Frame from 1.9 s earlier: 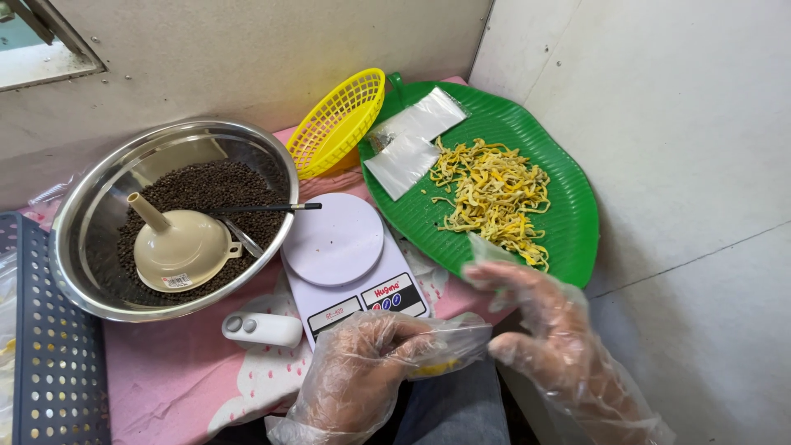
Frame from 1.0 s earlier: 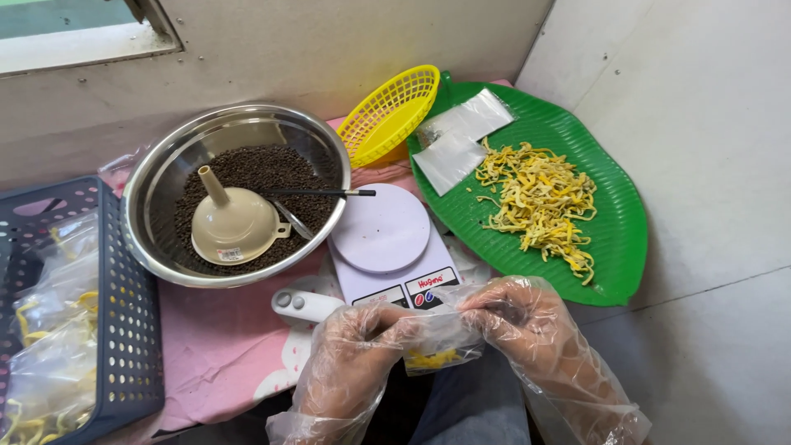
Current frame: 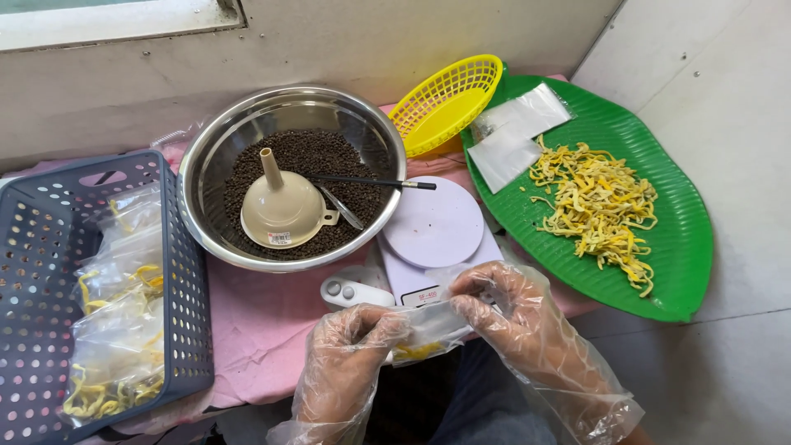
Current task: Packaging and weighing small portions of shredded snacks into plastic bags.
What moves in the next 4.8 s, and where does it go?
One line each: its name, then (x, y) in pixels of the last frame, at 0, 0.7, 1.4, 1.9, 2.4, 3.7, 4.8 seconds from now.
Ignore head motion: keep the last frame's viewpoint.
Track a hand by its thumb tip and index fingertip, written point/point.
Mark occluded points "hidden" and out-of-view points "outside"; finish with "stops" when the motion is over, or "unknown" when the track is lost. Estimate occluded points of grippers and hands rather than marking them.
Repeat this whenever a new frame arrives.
small clear bag of yellow snack strips: (429, 330) (367, 347) (403, 374) (476, 368) (480, 368) (486, 368) (483, 375)
white handheld bag sealer: (357, 294) (357, 294) (459, 302) (522, 312) (518, 327) (534, 301) (529, 338)
left hand: (405, 320)/(408, 326) (341, 344)/(339, 338) (373, 363)/(381, 364) (455, 344)/(463, 353) (468, 345)/(469, 350) (461, 331)/(463, 346) (469, 326)/(467, 344)
right hand: (457, 301)/(451, 295) (420, 291)/(420, 277) (452, 319)/(436, 287) (509, 348)/(494, 283) (486, 355)/(482, 318) (536, 296)/(486, 287) (524, 353)/(486, 316)

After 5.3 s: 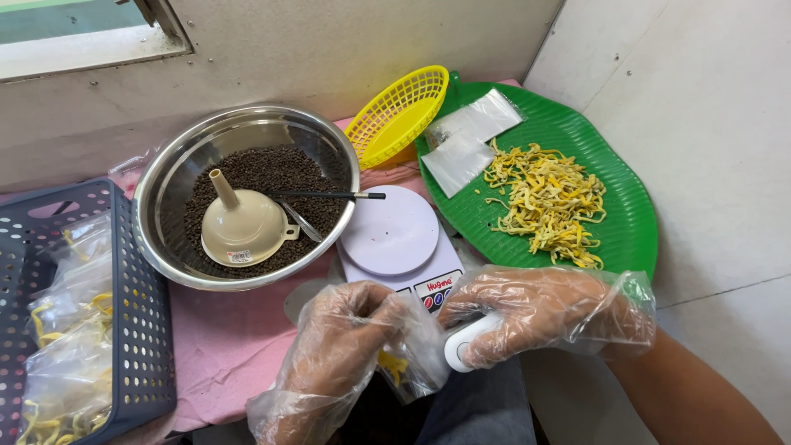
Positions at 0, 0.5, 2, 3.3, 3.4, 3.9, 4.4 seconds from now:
small clear bag of yellow snack strips: (410, 354) (381, 295) (423, 277) (337, 295) (314, 292) (316, 305) (383, 280)
white handheld bag sealer: (472, 342) hidden hidden (288, 344) stops
gray perforated plastic basket: (77, 315) (77, 315) (77, 315) (77, 315) (77, 315) (77, 315) (46, 324)
left hand: (402, 303)/(401, 329) (361, 254)/(359, 264) (405, 253)/(411, 254) (321, 273)/(331, 275) (298, 275)/(310, 274) (272, 308)/(276, 318) (162, 297)/(84, 273)
right hand: (464, 361)/(439, 328) (347, 286)/(338, 295) (443, 240)/(433, 232) (339, 262)/(344, 260) (318, 263)/(322, 258) (335, 262)/(335, 259) (401, 250)/(401, 253)

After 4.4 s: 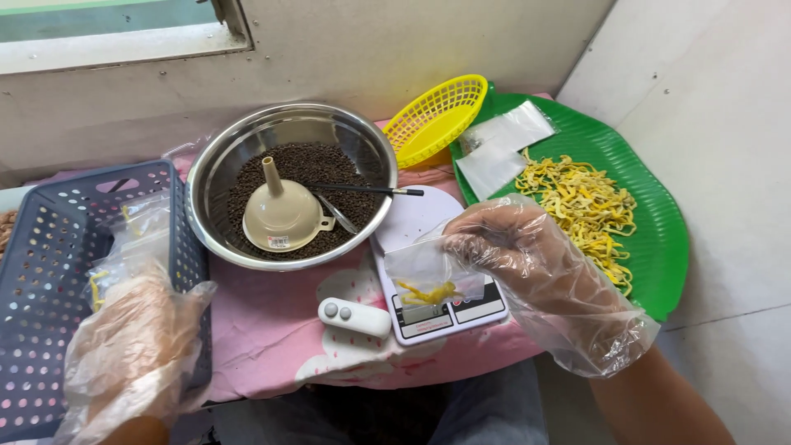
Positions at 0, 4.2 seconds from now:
gray perforated plastic basket: (93, 297) (545, 298)
right hand: (449, 247)/(446, 250) (724, 254)/(684, 242)

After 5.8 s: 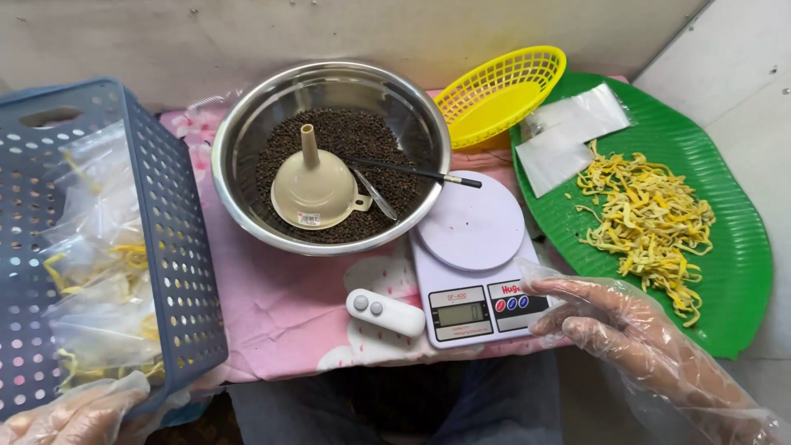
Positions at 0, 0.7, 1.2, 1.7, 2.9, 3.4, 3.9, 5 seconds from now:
gray perforated plastic basket: (87, 260) (119, 263) (159, 223) stops
empty clear plastic bag: hidden hidden hidden hidden (550, 145) (601, 118) (712, 103) (612, 418)
left hand: (160, 392)/(134, 383) (205, 394)/(159, 377) (265, 401)/(254, 360) (438, 403)/(435, 387) (397, 295)/(396, 280) (412, 283)/(415, 278) (363, 299)/(357, 275) (592, 403)/(590, 398)
right hand: (572, 322)/(531, 284) (577, 327)/(539, 294) (585, 341)/(568, 323) (625, 378)/(625, 377) (555, 153)/(555, 154) (627, 114)/(637, 111) (764, 162)/(780, 156) outside/(726, 408)

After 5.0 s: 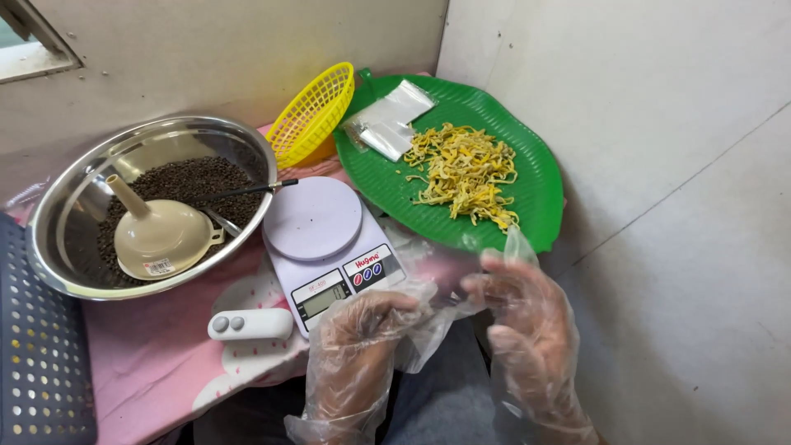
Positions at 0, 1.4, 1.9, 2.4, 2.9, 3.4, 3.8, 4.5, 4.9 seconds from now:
empty clear plastic bag: (435, 315) (366, 256) (336, 232) (326, 228) (306, 235) (313, 231) (308, 227) (295, 196) (290, 228)
yellow oval plastic basket: (310, 116) (310, 116) (310, 116) (310, 116) (310, 116) (310, 116) (310, 116) (310, 116) (308, 100)
left hand: (413, 309)/(417, 308) (366, 230)/(372, 235) (333, 189)/(339, 202) (318, 193)/(325, 184) (305, 188)/(321, 194) (306, 189)/(317, 197) (310, 189)/(319, 197) (287, 177)/(292, 172) (287, 199)/(290, 182)
right hand: (488, 333)/(500, 263) (374, 217)/(380, 219) (348, 173)/(352, 190) (344, 199)/(357, 178) (351, 201)/(348, 162) (345, 205)/(361, 187) (336, 194)/(339, 203) (324, 97)/(335, 67) (317, 111)/(320, 99)

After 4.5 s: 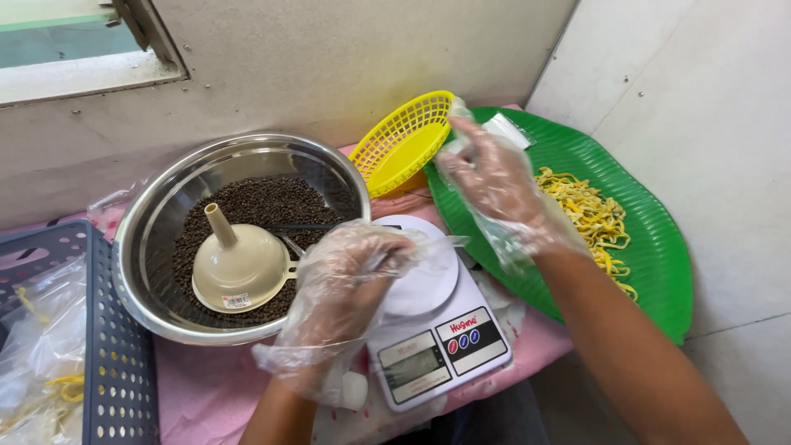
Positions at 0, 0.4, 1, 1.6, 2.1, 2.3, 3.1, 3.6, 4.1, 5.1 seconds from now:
empty clear plastic bag: (414, 274) (380, 289) (378, 294) (319, 333) (301, 319) (302, 321) (315, 324) (293, 321) stops
yellow oval plastic basket: (402, 143) (402, 141) (422, 106) (351, 133) (313, 153) (351, 101) (470, 134) stops
left hand: (408, 252)/(412, 245) (382, 257)/(383, 235) (386, 247)/(378, 211) (307, 315)/(310, 312) (266, 314)/(265, 310) (272, 315)/(273, 313) (298, 323)/(302, 318) (266, 324)/(270, 318) (265, 325)/(269, 326) (262, 327)/(263, 319)
right hand: (443, 155)/(455, 121) (418, 160)/(420, 144) (445, 121)/(448, 125) (377, 169)/(388, 161) (347, 189)/(354, 165) (389, 147)/(390, 138) (490, 186)/(503, 162) (604, 299)/(643, 279) (663, 307)/(669, 274) (704, 324)/(715, 313)

